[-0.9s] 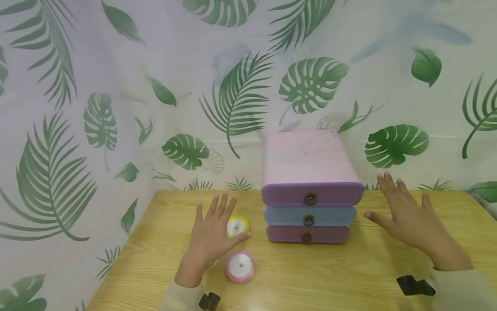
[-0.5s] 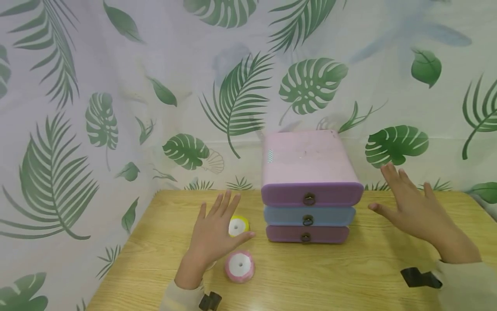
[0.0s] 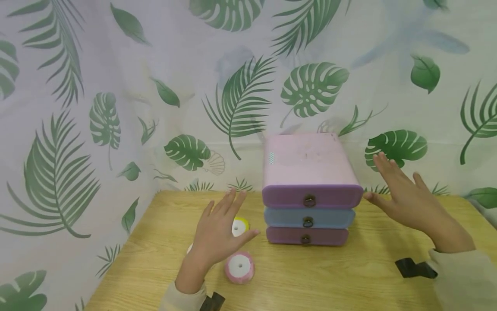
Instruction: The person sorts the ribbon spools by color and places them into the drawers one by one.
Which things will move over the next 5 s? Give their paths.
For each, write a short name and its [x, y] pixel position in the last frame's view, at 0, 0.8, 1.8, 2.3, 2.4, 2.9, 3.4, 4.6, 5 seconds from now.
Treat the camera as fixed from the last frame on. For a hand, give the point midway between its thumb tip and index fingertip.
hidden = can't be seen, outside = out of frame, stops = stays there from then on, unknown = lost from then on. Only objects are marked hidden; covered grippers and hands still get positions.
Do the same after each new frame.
left hand: [259, 206] [277, 205] [299, 207] [305, 206] [306, 206] [310, 206] [315, 200] [318, 202] [318, 209]
right hand: [368, 173] [356, 161] [345, 166] stops

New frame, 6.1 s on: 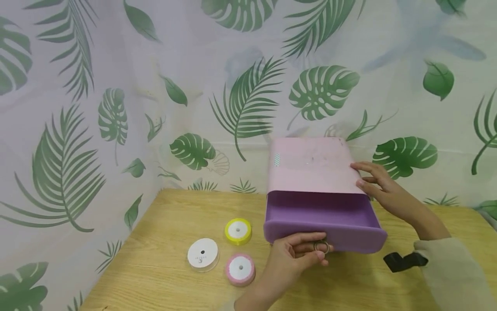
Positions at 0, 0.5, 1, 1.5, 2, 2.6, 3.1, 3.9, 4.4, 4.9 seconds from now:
purple drawer with ring pull: [324, 225] [325, 231] [325, 233] stops
pink ribbon spool: [241, 269] [241, 269] [241, 269] [241, 269] [241, 269] [241, 269] [241, 269] [242, 271] [240, 264] [235, 250]
left hand: [328, 238] [328, 249] [327, 255] [323, 257] [299, 263] [269, 256] [258, 260] [256, 263] [253, 256] [251, 244]

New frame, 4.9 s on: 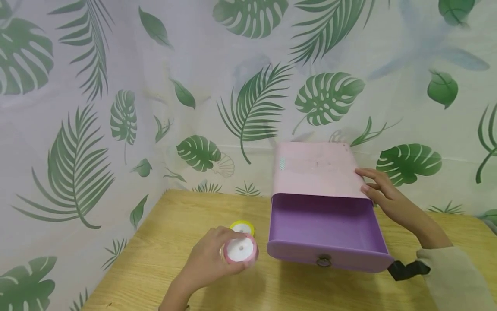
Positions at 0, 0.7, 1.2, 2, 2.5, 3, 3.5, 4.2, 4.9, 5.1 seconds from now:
pink ribbon spool: [241, 250] [248, 223] [269, 208] [312, 217] [315, 236] stops
left hand: [255, 245] [262, 219] [281, 206] [321, 214] [325, 216] [316, 218] [307, 250] [316, 270] [324, 266] [328, 265]

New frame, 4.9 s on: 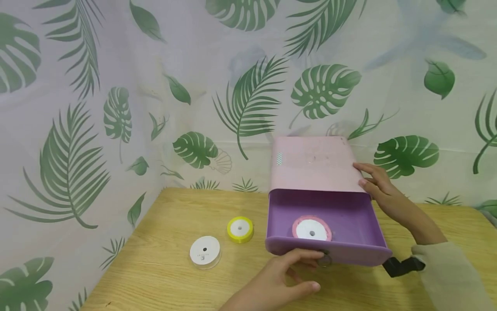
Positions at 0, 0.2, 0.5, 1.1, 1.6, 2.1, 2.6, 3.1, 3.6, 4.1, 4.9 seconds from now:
purple drawer with ring pull: [332, 232] [331, 232] [331, 232] [331, 230] [326, 223] [322, 214] [321, 206] [320, 200] stops
pink ribbon spool: [312, 231] [312, 231] [312, 231] [312, 227] [309, 214] [309, 202] hidden hidden hidden hidden hidden
left hand: [322, 260] [326, 259] [328, 256] [328, 249] [326, 234] [325, 220] [323, 210] [323, 203] [321, 201] [321, 201] [306, 217]

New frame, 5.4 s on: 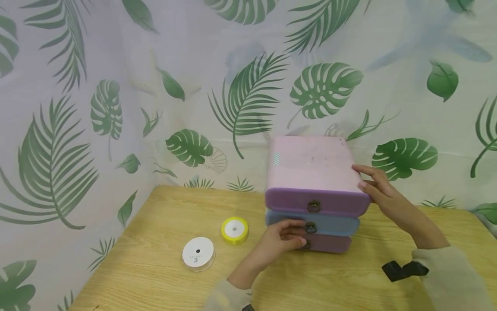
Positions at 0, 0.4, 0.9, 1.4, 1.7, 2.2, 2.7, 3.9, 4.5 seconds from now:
blue drawer with ring pull: [313, 225] [313, 225] [318, 222] [317, 223] [317, 223] [318, 225] [316, 230] [314, 246] [317, 249]
left hand: [309, 226] [317, 228] [320, 226] [318, 226] [317, 226] [317, 229] [318, 234] [318, 258] [321, 267]

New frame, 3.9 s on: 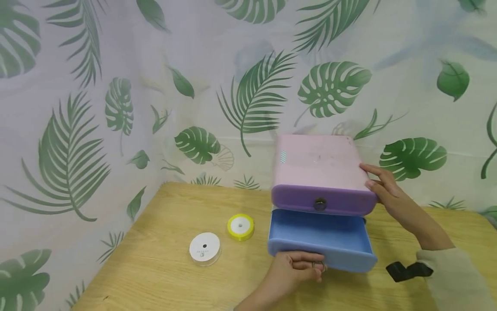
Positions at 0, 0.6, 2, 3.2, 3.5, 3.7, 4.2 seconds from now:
left hand: [324, 256] [326, 265] [267, 244] [255, 216] [254, 216] stops

